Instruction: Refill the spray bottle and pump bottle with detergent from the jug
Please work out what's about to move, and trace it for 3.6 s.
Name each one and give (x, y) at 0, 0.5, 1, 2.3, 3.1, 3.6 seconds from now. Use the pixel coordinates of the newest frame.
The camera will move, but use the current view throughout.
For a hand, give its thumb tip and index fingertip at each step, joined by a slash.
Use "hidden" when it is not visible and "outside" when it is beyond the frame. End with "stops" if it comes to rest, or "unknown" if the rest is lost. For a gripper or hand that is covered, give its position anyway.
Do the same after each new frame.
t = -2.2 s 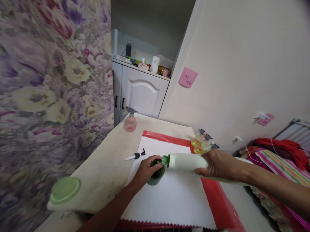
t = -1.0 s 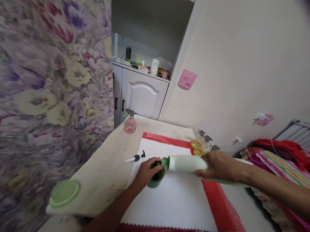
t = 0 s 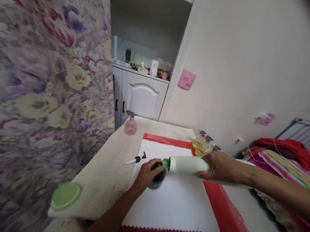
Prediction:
pale green detergent jug: (203, 168) (204, 168) (204, 168) (202, 176) (182, 150) (174, 145)
left hand: (163, 168)/(164, 163) (163, 168)/(164, 163) (163, 168)/(164, 163) (162, 169)/(164, 162) (159, 183)/(150, 160) (160, 187)/(152, 163)
right hand: (199, 174)/(206, 173) (201, 174)/(208, 172) (200, 174)/(208, 173) (200, 178)/(208, 180) (196, 146)/(194, 159) (185, 145)/(183, 155)

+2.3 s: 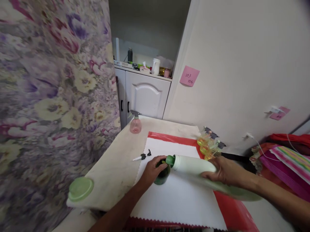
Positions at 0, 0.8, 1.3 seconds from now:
pale green detergent jug: (206, 171) (185, 147) (178, 142)
left hand: (166, 165)/(168, 158) (164, 178)/(155, 157) (164, 182)/(157, 159)
right hand: (203, 174)/(212, 176) (200, 142)/(198, 156) (188, 142)/(187, 151)

